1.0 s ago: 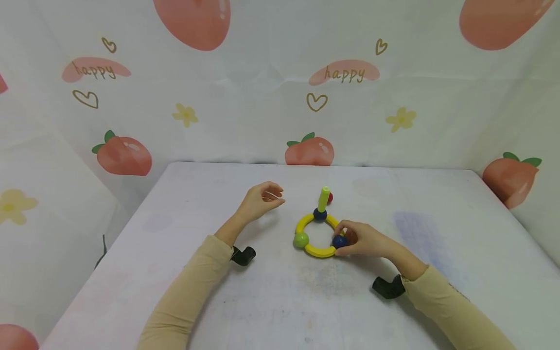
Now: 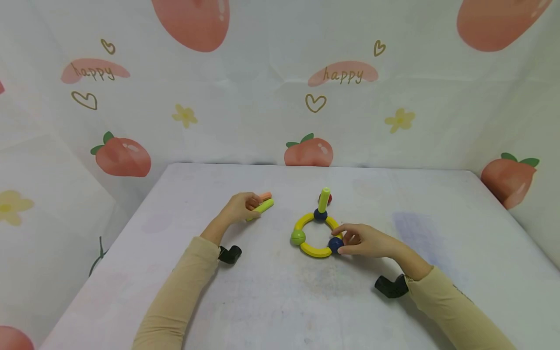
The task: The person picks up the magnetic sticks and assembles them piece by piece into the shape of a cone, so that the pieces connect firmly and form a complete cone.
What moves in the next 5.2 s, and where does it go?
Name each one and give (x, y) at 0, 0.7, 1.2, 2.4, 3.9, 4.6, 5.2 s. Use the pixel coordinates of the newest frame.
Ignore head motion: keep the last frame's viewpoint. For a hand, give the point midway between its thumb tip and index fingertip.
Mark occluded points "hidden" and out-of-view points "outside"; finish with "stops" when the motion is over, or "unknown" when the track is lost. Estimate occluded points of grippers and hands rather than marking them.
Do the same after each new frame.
lime green magnetic stick: (324, 200) (324, 200) (324, 200) (327, 201) (329, 203) (336, 204) (338, 208)
lime green magnetic stick: (261, 207) (269, 208) (279, 206) (296, 216) (296, 214) (300, 207) (301, 206)
left hand: (258, 210) (265, 208) (277, 207) (295, 218) (294, 216) (281, 208) (257, 195)

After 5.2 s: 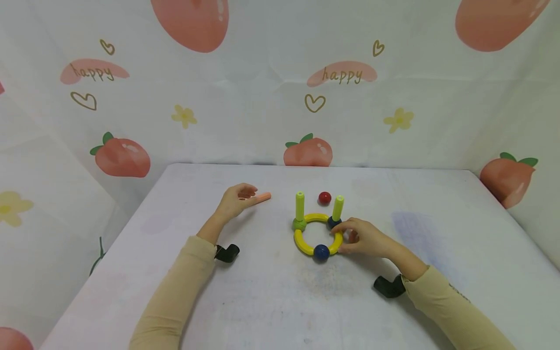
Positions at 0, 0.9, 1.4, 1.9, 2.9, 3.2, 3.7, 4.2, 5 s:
lime green magnetic stick: (300, 206) (300, 205) (300, 205) (301, 202) (302, 199) (300, 199) (300, 199) (300, 199) (289, 211)
orange magnetic stick: (257, 199) (257, 203) (265, 195) (274, 196) (297, 217) (306, 229) (312, 235) (312, 235) (318, 242)
left hand: (256, 195) (250, 202) (256, 197) (267, 197) (297, 223) (305, 234) (310, 239) (309, 239) (290, 228)

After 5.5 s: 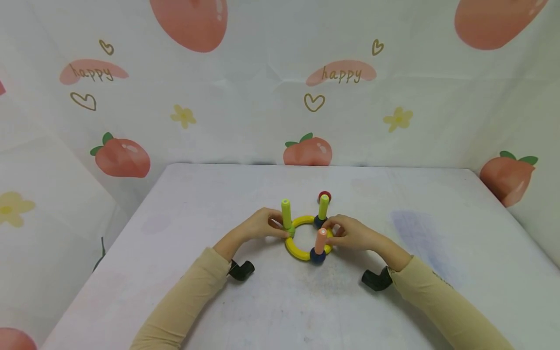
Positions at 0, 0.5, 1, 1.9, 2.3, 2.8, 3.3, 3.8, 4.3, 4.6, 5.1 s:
yellow magnetic ring with blue and green balls: (309, 237) (302, 234) (294, 228) (293, 228) (294, 228) (298, 230) (309, 233) (314, 235) stops
lime green magnetic stick: (323, 207) (316, 204) (304, 198) (304, 198) (304, 198) (309, 198) (322, 203) (328, 206) (328, 206) (326, 207) (325, 210)
lime green magnetic stick: (287, 214) (279, 211) (270, 206) (270, 206) (270, 206) (276, 208) (288, 211) (293, 213) (293, 213) (298, 213) (304, 214)
orange magnetic stick: (320, 241) (312, 237) (303, 228) (303, 228) (303, 228) (308, 230) (321, 236) (327, 238) stops
red magnetic ball: (325, 196) (325, 196) (325, 196) (325, 197) (328, 195) (333, 191) (334, 185) (331, 190) (331, 190) (328, 192) (321, 198)
left hand: (287, 233) (280, 229) (271, 224) (271, 223) (270, 224) (275, 226) (287, 229) (293, 231) (292, 219) (296, 218) (301, 220)
right hand: (322, 239) (326, 224) (328, 198) (320, 196) (324, 195) (329, 188) (331, 183) (328, 189) (328, 190) (325, 193) (317, 199)

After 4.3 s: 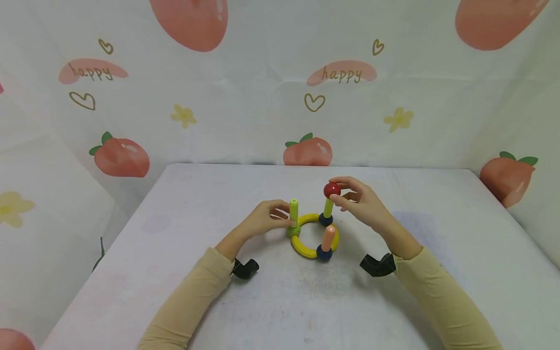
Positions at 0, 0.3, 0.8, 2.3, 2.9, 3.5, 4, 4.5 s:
yellow magnetic ring with blue and green balls: (315, 235) (317, 236) (317, 236) (317, 236) (317, 236) (317, 236) (317, 233) (317, 223)
lime green magnetic stick: (293, 213) (298, 214) (304, 215) (307, 217) (307, 217) (308, 218) (308, 216) (307, 206)
orange magnetic stick: (328, 238) (328, 238) (328, 238) (327, 231) (326, 229) (327, 230) (328, 225) (327, 211)
red magnetic ball: (332, 191) (328, 192) (321, 198) (321, 201) (321, 201) (323, 204) (322, 200) (319, 188)
left hand: (292, 220) (296, 219) (301, 220) (304, 222) (304, 222) (304, 223) (303, 223) (302, 214)
right hand: (329, 191) (325, 193) (317, 200) (320, 207) (318, 205) (319, 208) (320, 204) (318, 192)

